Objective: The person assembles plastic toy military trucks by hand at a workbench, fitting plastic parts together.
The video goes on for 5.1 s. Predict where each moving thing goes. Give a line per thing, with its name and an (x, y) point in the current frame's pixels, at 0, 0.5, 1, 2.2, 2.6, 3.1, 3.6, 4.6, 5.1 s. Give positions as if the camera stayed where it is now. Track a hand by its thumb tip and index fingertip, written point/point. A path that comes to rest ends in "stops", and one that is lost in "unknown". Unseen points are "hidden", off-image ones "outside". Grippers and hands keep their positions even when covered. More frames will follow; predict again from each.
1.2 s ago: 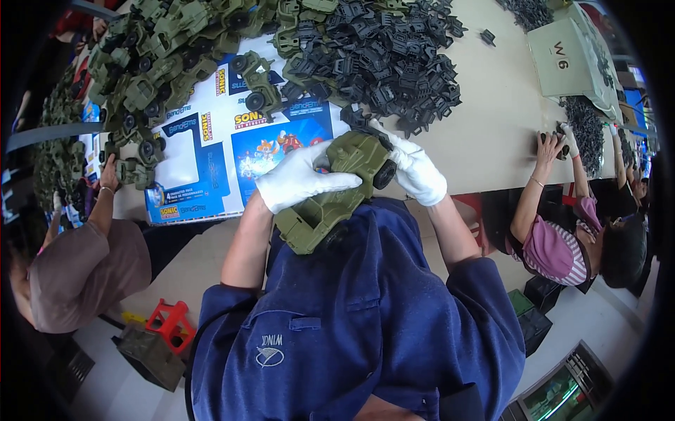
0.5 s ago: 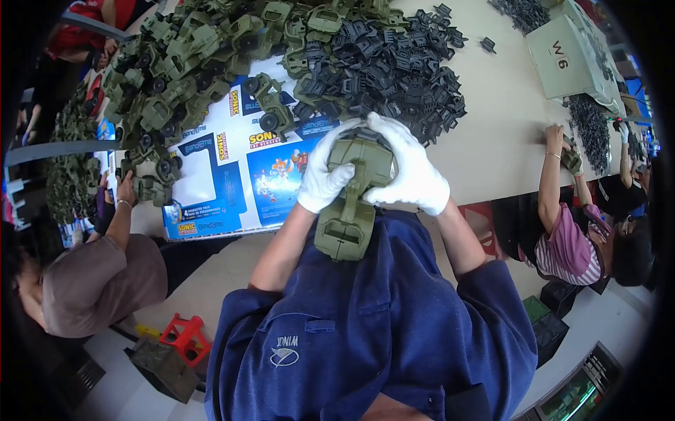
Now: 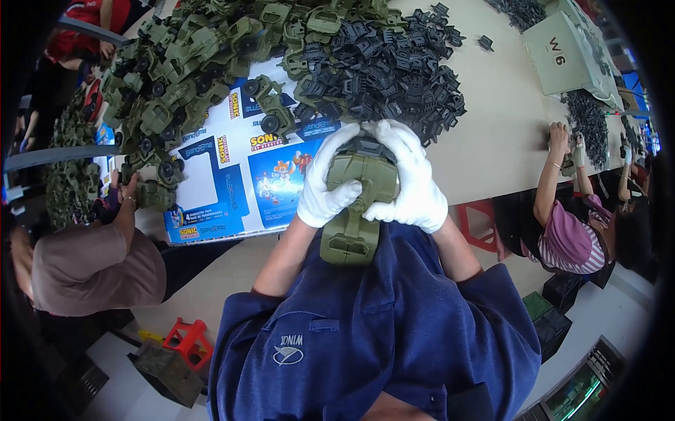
olive green toy truck: (356, 202) (355, 215) (494, 117) hidden hidden hidden hidden hidden hidden
black plastic grille part: (367, 145) (362, 165) (480, 100) hidden hidden hidden hidden hidden hidden
olive green toy truck: (271, 105) (271, 105) (269, 106) (287, 166) (308, 175) (350, 178) (345, 175) (360, 124) (478, 134)
black plastic grille part: hidden hidden hidden (431, 160) (422, 145) (372, 131) (372, 131) (377, 138) (470, 118)
olive green toy truck: hidden hidden hidden (256, 158) (256, 158) (256, 158) (256, 158) (256, 158) (241, 178)
left hand: (366, 187)/(353, 131) (359, 180)/(356, 150) (273, 98)/(259, 103) (292, 165)/(262, 132) (313, 180)/(297, 143) (368, 187)/(351, 143) (369, 187)/(351, 143) (362, 146)/(368, 134) (262, 172)/(222, 172)
right hand: (361, 214)/(378, 129) (363, 199)/(373, 146) (513, 128)/(508, 135) (431, 167)/(436, 152) (419, 165)/(423, 138) (400, 145)/(379, 129) (399, 151)/(383, 129) (373, 175)/(386, 130) (502, 151)/(499, 151)

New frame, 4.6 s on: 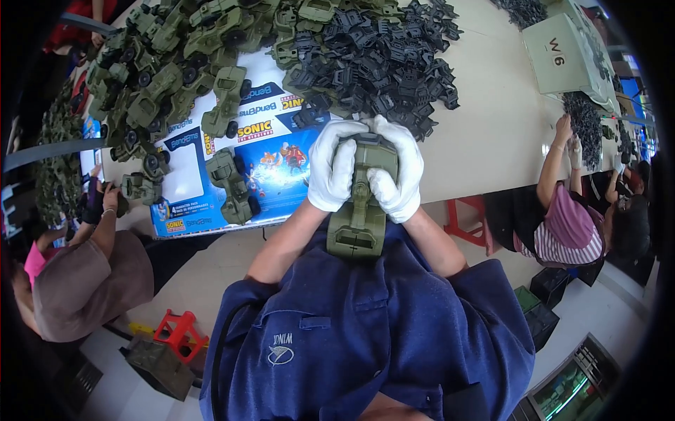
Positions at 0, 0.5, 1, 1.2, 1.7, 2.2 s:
olive green toy truck: (362, 196) (472, 131) (551, 151) stops
black plastic grille part: (368, 136) (463, 112) hidden hidden hidden hidden
olive green toy truck: (230, 186) (225, 171) (274, 153) (276, 154) (297, 165) (331, 193)
black plastic grille part: hidden hidden (431, 126) (433, 132) (433, 154) (359, 129)
left hand: (352, 144)/(359, 131) (248, 164)/(207, 164) (290, 167)/(276, 140) (302, 177)/(279, 126) (304, 164)/(279, 129) (342, 187)/(324, 139)
right hand: (363, 174)/(377, 127) (495, 148)/(491, 147) (427, 117)/(434, 116) (435, 119)/(434, 121) (434, 160)/(448, 143) (382, 144)/(365, 125)

